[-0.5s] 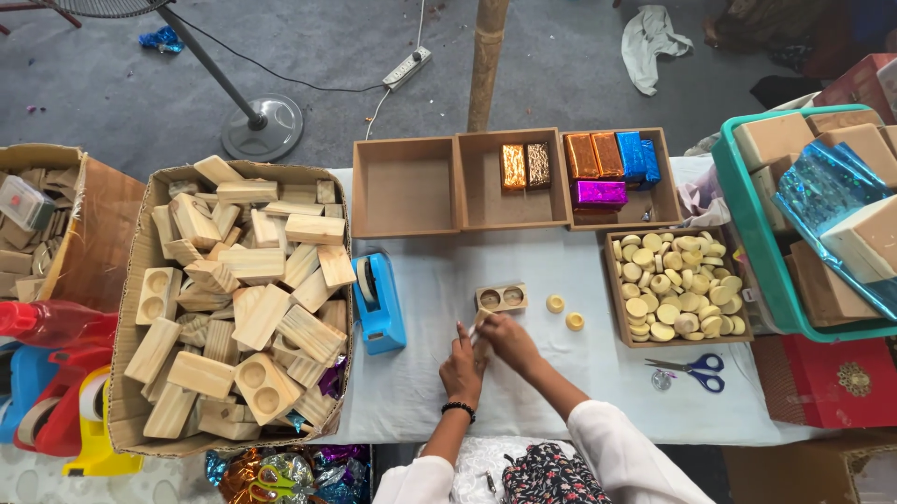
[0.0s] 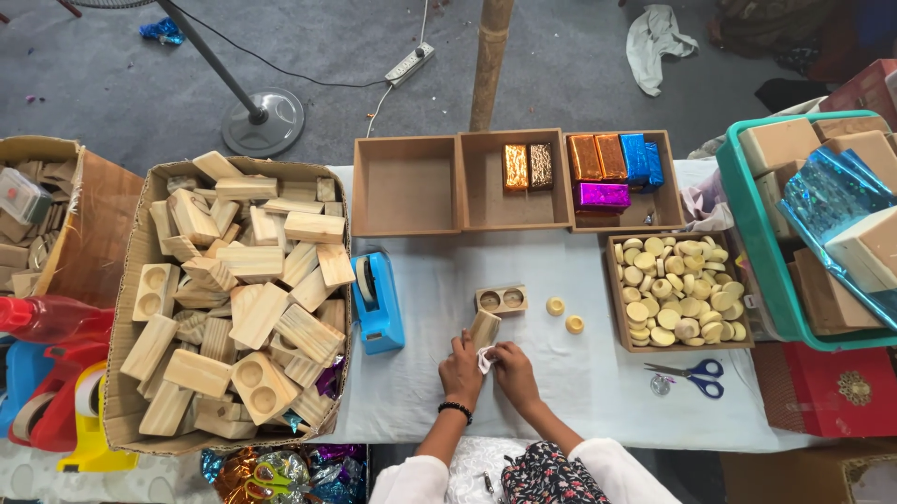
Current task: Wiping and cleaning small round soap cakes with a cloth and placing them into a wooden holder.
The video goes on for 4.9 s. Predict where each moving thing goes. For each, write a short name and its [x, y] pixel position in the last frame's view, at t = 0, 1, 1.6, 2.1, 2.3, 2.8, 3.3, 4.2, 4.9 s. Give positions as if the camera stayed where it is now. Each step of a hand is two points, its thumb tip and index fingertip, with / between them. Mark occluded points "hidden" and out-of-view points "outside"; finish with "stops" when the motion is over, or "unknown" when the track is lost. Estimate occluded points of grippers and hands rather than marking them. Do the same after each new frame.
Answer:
small white cloth: [485, 358] [484, 297] [572, 359] [590, 368] stops
wooden holder lid: [484, 330] [487, 336] [479, 317] [473, 300] stops
left hand: [481, 357]/[463, 329] [494, 364]/[467, 332] [483, 338]/[471, 307] [579, 349]/[585, 319] [576, 344]/[581, 323] [568, 343]/[580, 330] [572, 339]/[577, 321] [560, 332]/[559, 335] [571, 339]/[575, 312]
right hand: [495, 360]/[490, 353] [499, 299]/[500, 298] [580, 355]/[573, 355] [603, 374]/[595, 373] stops

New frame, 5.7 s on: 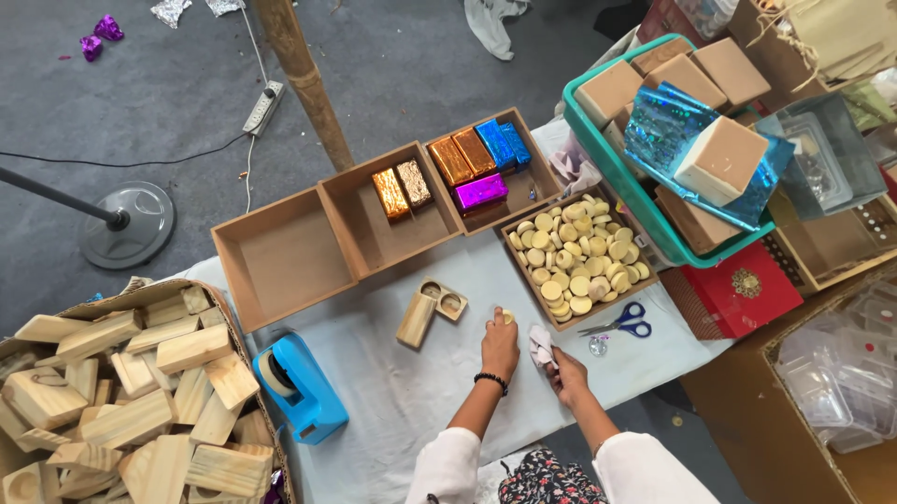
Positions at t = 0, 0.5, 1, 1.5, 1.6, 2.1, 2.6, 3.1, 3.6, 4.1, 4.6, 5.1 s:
wooden holder lid: [416, 319] [416, 319] [416, 319] [416, 319] [416, 319] [416, 319] [416, 319] [416, 319] [416, 319] [400, 321] [406, 322] [432, 297]
round yellow soap cake: [506, 316] [504, 314] [437, 285] [437, 289] [436, 288] [435, 290] [428, 293] [428, 293] [428, 293] [428, 293] [428, 293] hidden
round yellow soap cake: hidden [516, 336] [456, 295] [465, 306] [465, 306] [467, 305] [464, 305] [459, 310] [450, 305] [450, 297] [450, 297] hidden
left hand: [506, 341]/[511, 330] [511, 340]/[512, 326] [463, 298]/[452, 285] [471, 310]/[461, 296] [472, 312]/[462, 298] [471, 314]/[462, 299] [470, 311]/[461, 300] [465, 319]/[456, 304] [455, 320]/[448, 303] [450, 323]/[442, 304] [461, 281]/[395, 297] [462, 311]/[423, 276]

